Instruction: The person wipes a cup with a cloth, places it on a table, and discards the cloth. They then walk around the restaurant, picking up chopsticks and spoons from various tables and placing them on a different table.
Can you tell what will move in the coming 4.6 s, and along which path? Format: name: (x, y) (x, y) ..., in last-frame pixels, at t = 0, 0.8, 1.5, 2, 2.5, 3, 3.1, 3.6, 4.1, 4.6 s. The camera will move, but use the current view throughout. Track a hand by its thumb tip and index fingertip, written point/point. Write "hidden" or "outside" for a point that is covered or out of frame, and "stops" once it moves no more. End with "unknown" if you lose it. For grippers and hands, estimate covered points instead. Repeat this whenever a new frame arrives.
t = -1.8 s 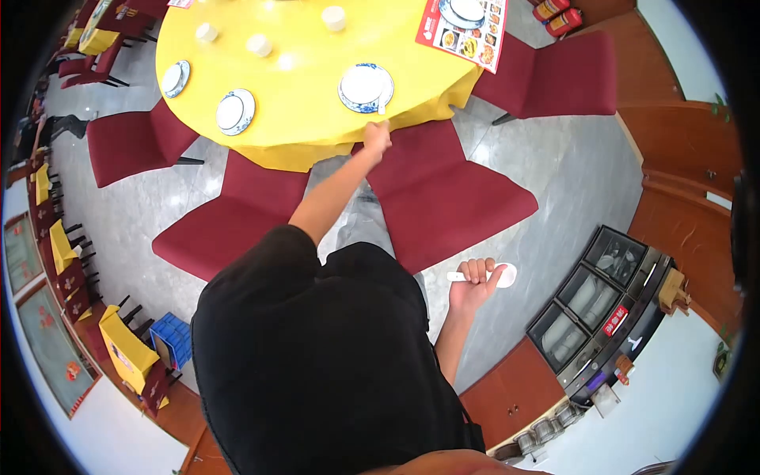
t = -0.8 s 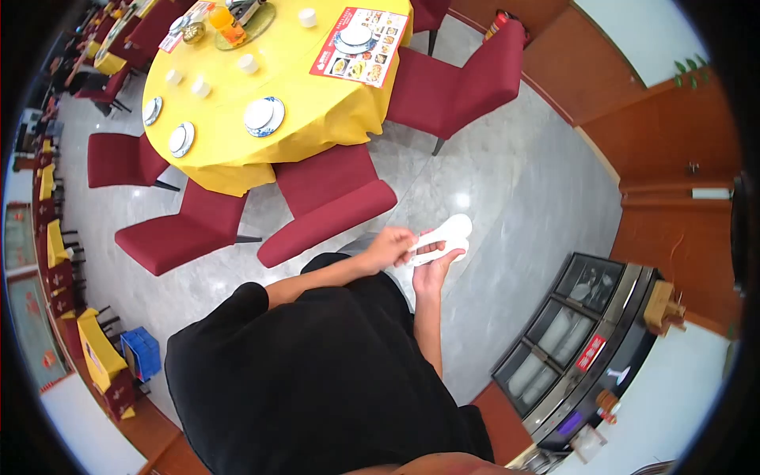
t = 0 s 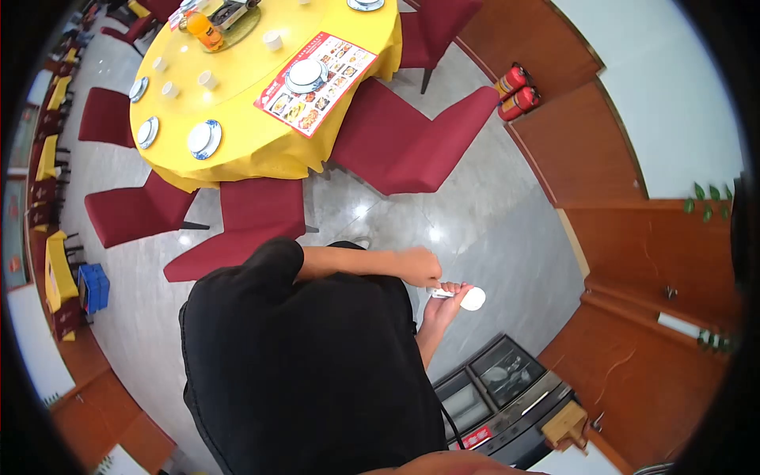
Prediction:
stack of white ceramic spoons: (463, 297) (558, 149) (533, 56) (541, 14) outside outside outside outside outside outside
white ceramic spoon: (316, 85) (316, 85) (409, 33) (536, 13) hidden hidden hidden hidden hidden hidden
left hand: (436, 285)/(427, 279) (332, 81)/(330, 86) (424, 32)/(427, 32) (536, 11)/(539, 17) outside outside outside outside outside outside
right hand: (474, 288)/(462, 288) (555, 138)/(557, 151) (528, 50)/(528, 57) (539, 9)/(531, 13) outside outside outside outside outside outside

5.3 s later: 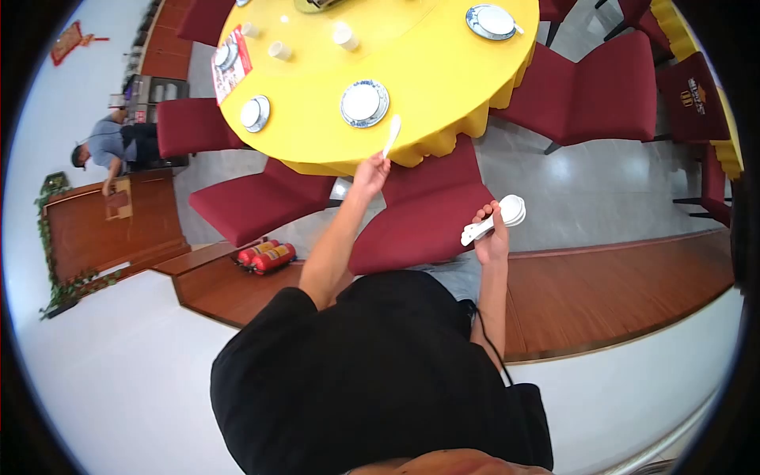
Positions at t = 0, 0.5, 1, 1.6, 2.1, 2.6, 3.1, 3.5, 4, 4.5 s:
stack of white ceramic spoons: (499, 218) (598, 218) (649, 203) (689, 139) (693, 93) hidden hidden hidden hidden hidden
white ceramic spoon: (392, 134) (601, 207) hidden hidden hidden hidden hidden hidden hidden hidden
white ceramic spoon: (514, 25) (514, 25) (514, 25) (514, 25) (628, 12) hidden hidden hidden hidden hidden
left hand: (380, 155)/(384, 150) (575, 221)/(576, 215) (548, 72)/(551, 81) (520, 27)/(526, 32) (635, 32)/(640, 40) unknown
right hand: (498, 208)/(494, 206) (595, 205)/(588, 194) (647, 193)/(645, 189) (687, 132)/(684, 131) (691, 89)/(688, 88) unknown

